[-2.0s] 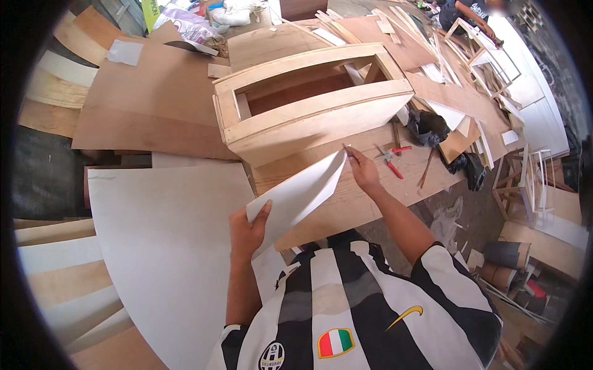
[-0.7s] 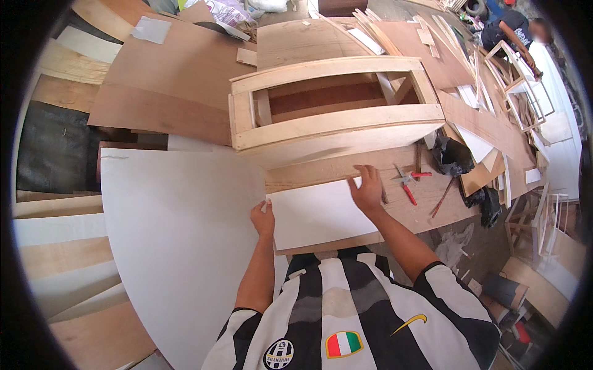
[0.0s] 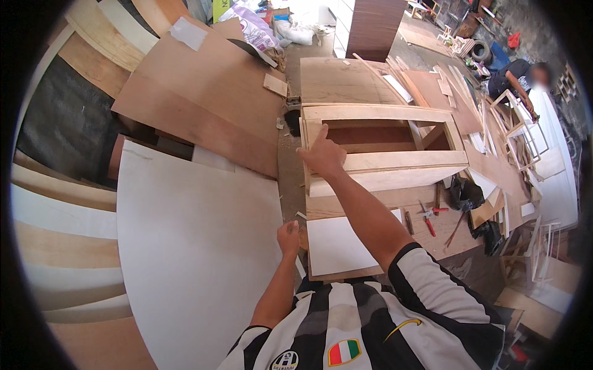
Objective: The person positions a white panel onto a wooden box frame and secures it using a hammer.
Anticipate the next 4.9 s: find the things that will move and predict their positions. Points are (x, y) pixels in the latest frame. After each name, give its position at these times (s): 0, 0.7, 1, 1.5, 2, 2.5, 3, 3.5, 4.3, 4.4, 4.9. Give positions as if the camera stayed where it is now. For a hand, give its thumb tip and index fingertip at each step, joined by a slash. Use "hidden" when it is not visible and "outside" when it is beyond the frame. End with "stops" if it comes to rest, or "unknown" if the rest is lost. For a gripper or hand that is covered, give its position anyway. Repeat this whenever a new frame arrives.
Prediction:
wooden box frame: (382, 146) (391, 141) (392, 137) (387, 125) (369, 114) (368, 104) (391, 107) (429, 108) (431, 110) (434, 112) (437, 122)
left hand: (296, 222)/(293, 224) (306, 194)/(311, 202) (318, 175)/(329, 173) (318, 171)/(336, 153) (281, 179)/(302, 153) (266, 157)/(290, 131) (295, 144)/(320, 127) (437, 191)/(399, 132) (446, 201)/(426, 157) (444, 205)/(429, 166) (449, 186)/(413, 134)
right hand: (298, 152)/(328, 126) (344, 138)/(362, 115) (376, 128)/(384, 108) (420, 110)/(414, 97) (459, 107)/(434, 89) (469, 87)/(442, 84) (489, 96)/(464, 89) (508, 124)/(492, 115) (513, 132)/(503, 131) (515, 137)/(504, 135) (511, 149)/(498, 138)

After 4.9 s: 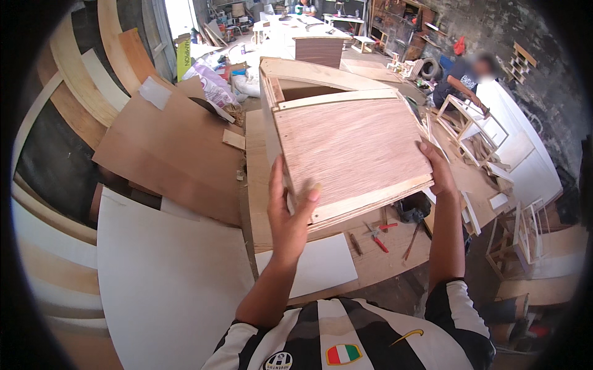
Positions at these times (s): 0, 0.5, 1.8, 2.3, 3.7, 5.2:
wooden box frame: (345, 143) (385, 158) (280, 213) (250, 220) (295, 189) (314, 173)
left hand: (316, 188)/(283, 155) (249, 236)/(228, 199) unknown
right hand: (420, 143)/(410, 139) (405, 181)/(388, 141) (301, 176)/(308, 159) (310, 189)/(313, 178) (370, 178)/(382, 169) (350, 241)/(358, 237)

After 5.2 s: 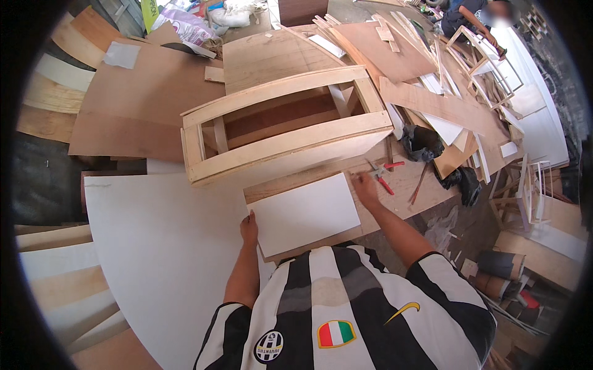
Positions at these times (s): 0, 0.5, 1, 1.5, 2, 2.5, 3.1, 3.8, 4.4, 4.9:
small white rectangular panel: (304, 215) (302, 211) (321, 188) (317, 138) (318, 130) (326, 121) (329, 114) (325, 105) (323, 107) (317, 111)
left hand: (254, 211)/(255, 219) (251, 216)/(239, 215) (257, 207)/(233, 196) (251, 139)/(233, 140) (247, 134)/(228, 134) (271, 174)/(249, 139) (278, 175)/(263, 143) (274, 162)/(259, 132) (272, 161)/(261, 129) (251, 166)/(238, 142)
right hand: (349, 180)/(357, 174) (341, 188)/(349, 192) (381, 158)/(384, 151) (363, 107)/(370, 93) (360, 129)/(369, 112) (362, 150)/(374, 123) unknown

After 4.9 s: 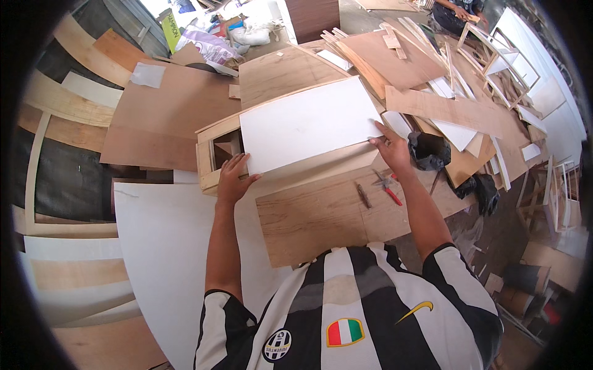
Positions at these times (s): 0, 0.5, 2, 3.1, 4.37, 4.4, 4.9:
small white rectangular panel: (310, 125) (310, 124) (294, 137) (314, 142) (312, 136) (312, 136) (309, 125)
left hand: (259, 176)/(248, 155) (263, 174)/(249, 152) (227, 150)/(220, 137) (275, 197)/(247, 176) (276, 186)/(255, 161) (276, 185)/(254, 160) (273, 174)/(250, 150)
right hand: (370, 142)/(376, 123) (373, 137)/(378, 122) (354, 148)/(359, 116) (380, 121)/(383, 111) (369, 157)/(375, 126) (368, 156)/(374, 125) (363, 145)/(369, 117)

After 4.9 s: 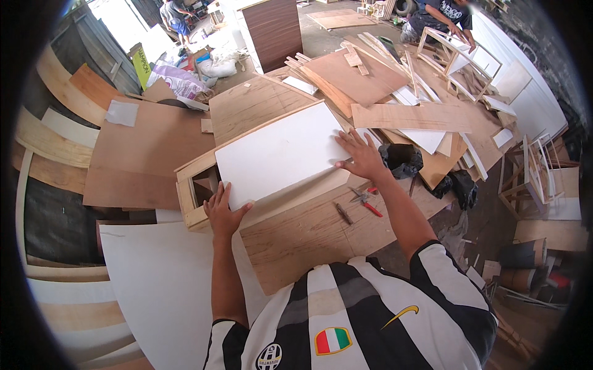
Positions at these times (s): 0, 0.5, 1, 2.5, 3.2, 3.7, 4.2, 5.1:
left hand: (253, 206)/(227, 185) (251, 204)/(227, 183) (249, 204)/(226, 184) (241, 206)/(230, 186) (243, 207)/(231, 185) (244, 205)/(231, 185) (242, 202)/(231, 184) (288, 180)/(275, 162)
right hand: (335, 166)/(337, 138) (339, 161)/(338, 135) (347, 157)/(344, 138) (342, 157)/(344, 136) (350, 152)/(354, 134) (351, 148)/(352, 131) (350, 148)/(351, 132) (345, 149)/(348, 133)

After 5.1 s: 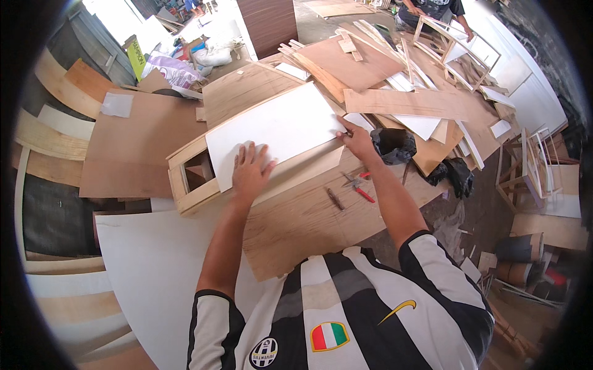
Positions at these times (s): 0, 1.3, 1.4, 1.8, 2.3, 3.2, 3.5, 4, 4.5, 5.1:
right hand: (335, 133)/(338, 117) (321, 106)/(320, 98) (313, 109)/(310, 99) (312, 112)/(309, 102) (307, 107)/(307, 96) (308, 103)/(307, 98) (317, 116)/(313, 108) (315, 116)/(308, 109) (320, 120)/(312, 114) (326, 126)/(323, 117)

